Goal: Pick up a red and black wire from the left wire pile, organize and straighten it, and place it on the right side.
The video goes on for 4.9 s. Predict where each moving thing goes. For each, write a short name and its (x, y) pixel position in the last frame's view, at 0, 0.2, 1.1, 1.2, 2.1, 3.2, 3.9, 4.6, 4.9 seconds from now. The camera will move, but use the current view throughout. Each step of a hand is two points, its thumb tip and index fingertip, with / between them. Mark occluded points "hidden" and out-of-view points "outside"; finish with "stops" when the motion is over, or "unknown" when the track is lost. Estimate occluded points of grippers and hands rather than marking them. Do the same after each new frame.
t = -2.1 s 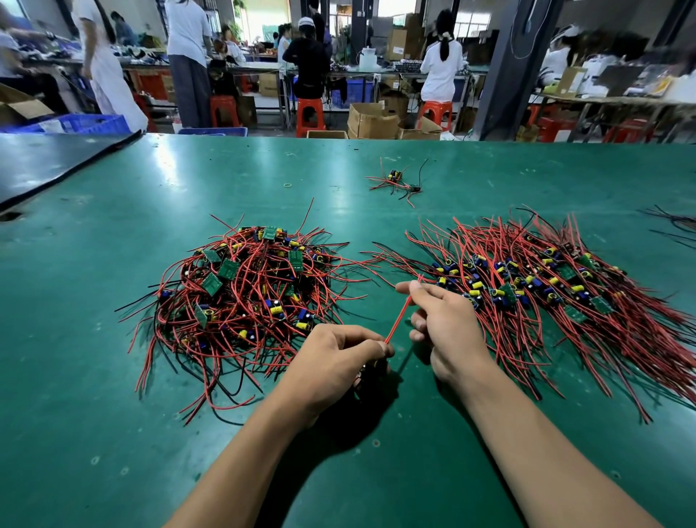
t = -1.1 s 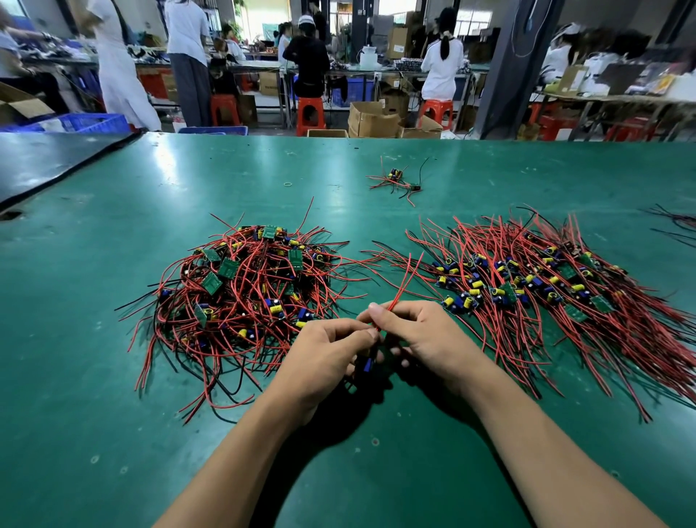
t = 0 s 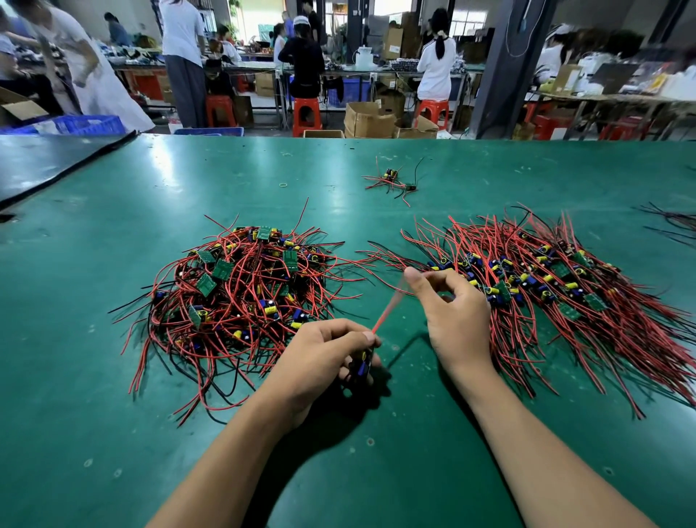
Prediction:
small circuit board with red and black wires: (362, 360) (359, 334) (351, 291) (354, 290) (375, 344) (371, 360) (369, 362) (371, 376) (370, 376)
left hand: (371, 336)/(378, 343) (361, 308)/(365, 306) (347, 292)/(350, 284) (351, 296)/(350, 284) (375, 325)/(381, 327) (372, 340)/(383, 348) (376, 342)/(386, 356) (384, 350)/(392, 364) (383, 349)/(389, 363)
right hand: (412, 266)/(417, 287) (393, 278)/(389, 298) (357, 293)/(361, 311) (363, 284)/(362, 308) (360, 314)/(357, 318) (358, 316)/(344, 325) (368, 321)/(357, 322) (398, 287)/(393, 278) (403, 278)/(392, 274)

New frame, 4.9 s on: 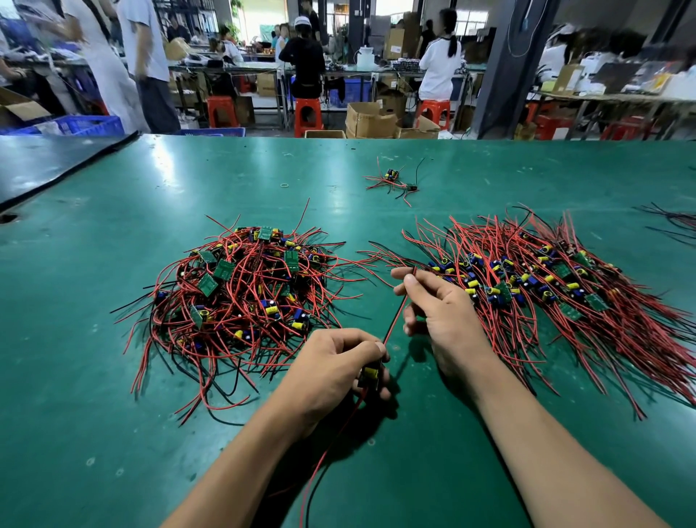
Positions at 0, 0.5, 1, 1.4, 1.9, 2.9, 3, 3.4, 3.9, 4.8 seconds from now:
small circuit board with red and black wires: (371, 377) (367, 377) (368, 373) (367, 363) (374, 384) (374, 342) (373, 346) (438, 302) hidden hidden
left hand: (384, 349)/(390, 363) (380, 351)/(386, 362) (379, 347)/(385, 357) (375, 339)/(385, 352) (390, 355)/(394, 370) (340, 292)/(384, 318) (334, 287)/(374, 302) (327, 285)/(337, 278) (295, 274)/(281, 250) (300, 300)/(282, 276)
right hand: (403, 279)/(392, 275) (412, 280)/(403, 276) (401, 281)/(396, 287) (365, 317)/(359, 326) (411, 276)/(402, 295) (371, 290)/(372, 296) (351, 320)/(363, 288) (412, 291)/(420, 274) (388, 316)/(395, 310) (365, 329)/(368, 323)

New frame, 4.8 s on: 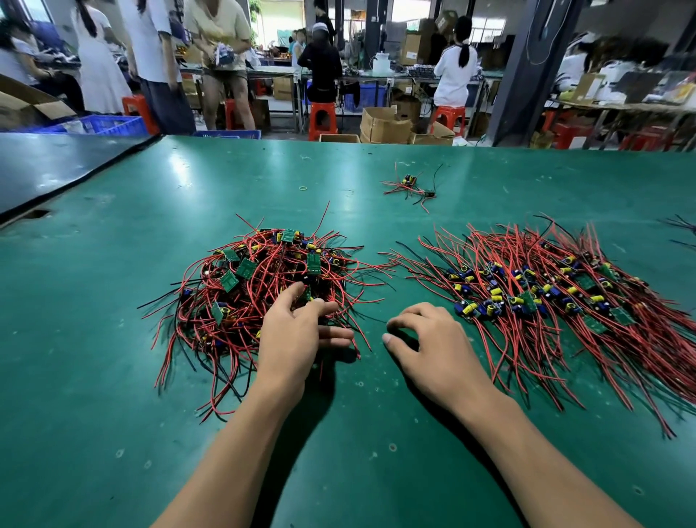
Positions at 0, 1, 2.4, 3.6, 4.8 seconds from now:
small circuit board with red and black wires: hidden hidden (391, 335) (390, 332) (394, 370)
left hand: (321, 302)/(303, 277) (312, 310)/(313, 295) (379, 338)/(377, 316) (398, 332)/(407, 331) (407, 349)/(411, 374)
right hand: (384, 333)/(387, 328) (302, 278)/(278, 249) (417, 324)/(410, 303) (397, 304)/(389, 309) (407, 300)/(404, 318)

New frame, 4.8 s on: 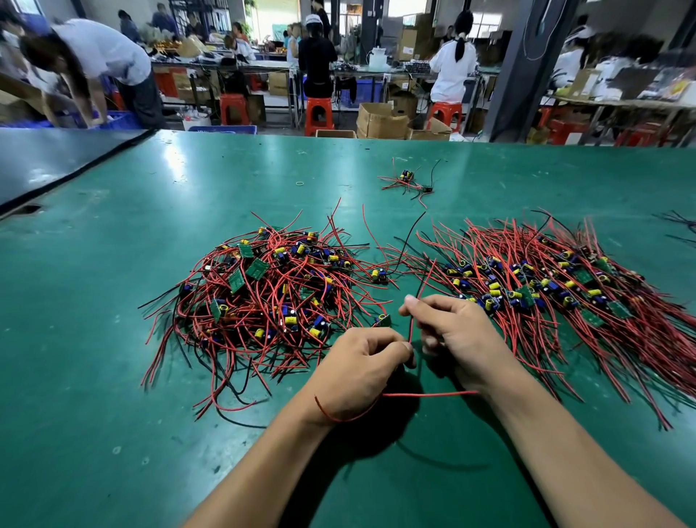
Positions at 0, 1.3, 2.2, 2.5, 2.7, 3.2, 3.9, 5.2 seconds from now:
small circuit board with red and black wires: (394, 365) (387, 360) (369, 316) (370, 315) (377, 308) (386, 316) (412, 343) (399, 368)
left hand: (407, 344)/(411, 369) (401, 332)/(407, 356) (368, 285)/(376, 291) (371, 285)/(376, 292) (378, 291)/(376, 285) (388, 303)/(390, 319) (399, 313)/(420, 320) (406, 343)/(417, 350)
right hand: (406, 295)/(403, 313) (422, 274)/(395, 300) (376, 325)/(382, 330) (355, 325)/(373, 346) (381, 289)/(379, 332) (389, 292)/(395, 307) (406, 282)/(398, 311) (385, 310)/(378, 329)

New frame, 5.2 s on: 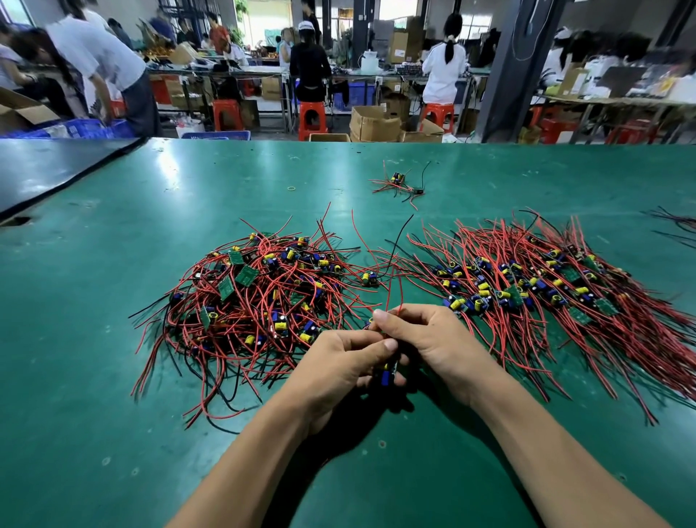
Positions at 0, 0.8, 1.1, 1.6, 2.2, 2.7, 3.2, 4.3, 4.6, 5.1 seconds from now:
small circuit board with red and black wires: (388, 370) (385, 367) (386, 373) (385, 375) (386, 382) (382, 353) (381, 325) hidden hidden hidden
small circuit board with red and black wires: (373, 324) (373, 324) (373, 324) (373, 324) (373, 324) hidden hidden (381, 326) (378, 323) (398, 298)
left hand: (395, 346)/(406, 352) (394, 343)/(399, 349) (402, 351)/(405, 356) (401, 351)/(402, 356) (407, 363)/(407, 367) (372, 309)/(390, 329) (335, 291)/(373, 302) (375, 334)/(381, 319) (373, 332)/(376, 312) (370, 306)/(387, 323)
right hand: (373, 313)/(367, 332) (374, 317)/(374, 332) (397, 292)/(392, 313) (424, 273)/(415, 295) (430, 270)/(434, 293) (449, 255)/(407, 285) (369, 327)/(374, 301) (396, 303)/(399, 311) (379, 304)/(374, 316) (399, 284)/(389, 284)

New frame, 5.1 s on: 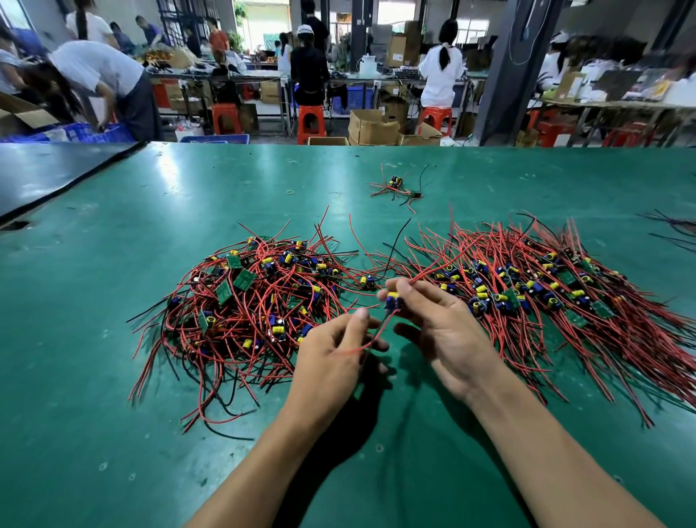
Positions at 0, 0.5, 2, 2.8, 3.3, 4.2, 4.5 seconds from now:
small circuit board with red and black wires: (394, 302) (387, 330) (376, 367) (373, 361) (368, 356) (371, 316) (383, 321)
left hand: (367, 310)/(384, 326) (387, 341)/(390, 335) (387, 349)/(401, 362) (390, 344)/(394, 365) (387, 331)/(394, 354) (367, 311)/(350, 314) (382, 352)/(387, 313)
right hand: (395, 288)/(385, 287) (386, 295)/(379, 309) (429, 267)/(410, 290) (421, 278)/(428, 285) (434, 270)/(437, 283) (368, 301)/(376, 321) (390, 303)/(401, 326)

